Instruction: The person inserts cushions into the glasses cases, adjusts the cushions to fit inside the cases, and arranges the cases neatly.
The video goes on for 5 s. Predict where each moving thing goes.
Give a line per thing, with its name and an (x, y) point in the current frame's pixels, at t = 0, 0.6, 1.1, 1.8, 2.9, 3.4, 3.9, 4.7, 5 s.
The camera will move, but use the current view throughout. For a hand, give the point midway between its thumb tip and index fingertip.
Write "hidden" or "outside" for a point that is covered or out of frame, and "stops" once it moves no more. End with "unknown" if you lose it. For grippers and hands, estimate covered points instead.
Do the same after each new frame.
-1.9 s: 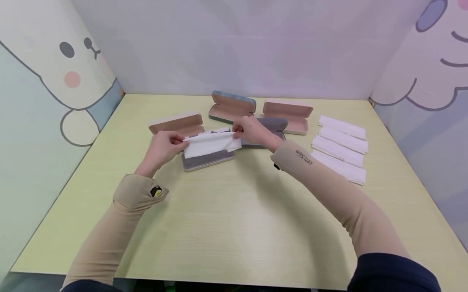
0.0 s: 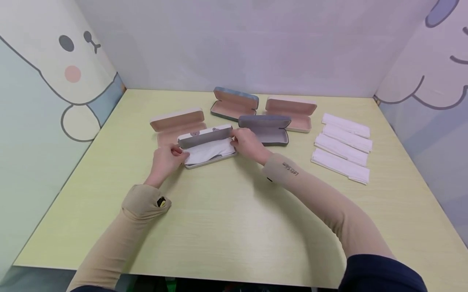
white bear-print glasses case: (208, 146) (208, 146) (206, 147) (208, 150) (211, 154) (211, 154) (210, 156) (185, 162) (174, 165)
left hand: (182, 155) (179, 144) (180, 140) (184, 147) (185, 152) (183, 156) (181, 162) (157, 169) (146, 173)
right hand: (230, 141) (228, 132) (227, 128) (227, 136) (232, 145) (232, 153) (230, 158) (205, 160) (195, 163)

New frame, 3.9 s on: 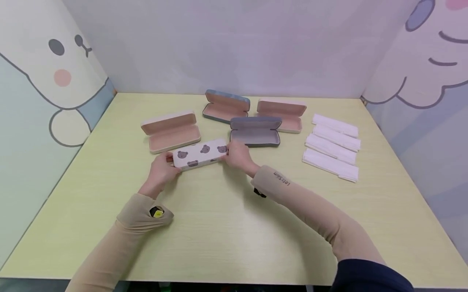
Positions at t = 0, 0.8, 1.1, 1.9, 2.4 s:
white bear-print glasses case: (200, 154) (175, 161) (165, 164) (180, 162) (180, 162)
left hand: (174, 164) (149, 172) (138, 175) (143, 142) (191, 103)
right hand: (223, 159) (198, 161) (188, 164) (206, 152) (232, 112)

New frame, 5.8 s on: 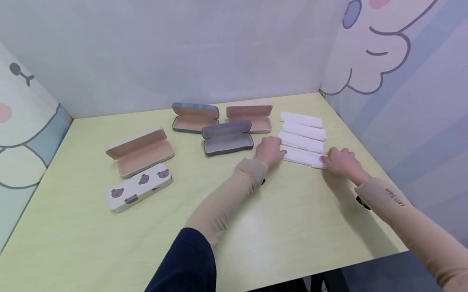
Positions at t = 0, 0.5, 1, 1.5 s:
white folded cloth cushion: (303, 157) (303, 157) (303, 156) (298, 143)
left hand: (284, 150) (282, 151) (282, 149) (275, 136)
right hand: (330, 154) (327, 159) (329, 157) (325, 142)

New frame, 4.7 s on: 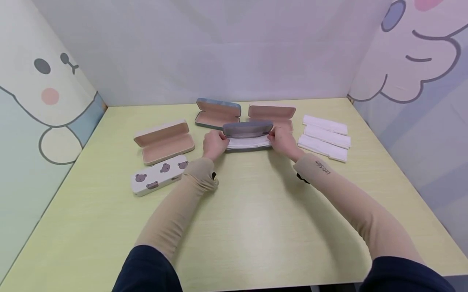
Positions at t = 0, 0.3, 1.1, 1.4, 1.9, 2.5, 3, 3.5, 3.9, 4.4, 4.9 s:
dark gray glasses case: (248, 135) (248, 135) (248, 136) (248, 138) (249, 140) (249, 141) (244, 146) (233, 156) (224, 164) (209, 174) (202, 178)
left hand: (226, 140) (225, 133) (228, 130) (229, 131) (229, 136) (229, 143) (223, 150) (215, 166) (207, 180) (190, 192) (180, 197)
right hand: (271, 137) (272, 135) (270, 127) (270, 131) (271, 136) (269, 142) (264, 146) (253, 151) (244, 154) (229, 163) (223, 170)

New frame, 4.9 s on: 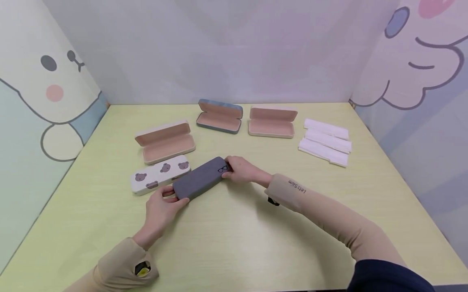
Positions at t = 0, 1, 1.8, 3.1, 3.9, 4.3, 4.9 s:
dark gray glasses case: (201, 178) (181, 185) stops
pink glasses case: (272, 121) (272, 121) (272, 121) (274, 122) (274, 122) (273, 124) (268, 131)
left hand: (179, 196) (177, 176) (236, 108) (251, 108) (253, 108) (251, 109) (245, 114)
right hand: (222, 171) (237, 152) (271, 113) (294, 111) (297, 112) (296, 114) (290, 120)

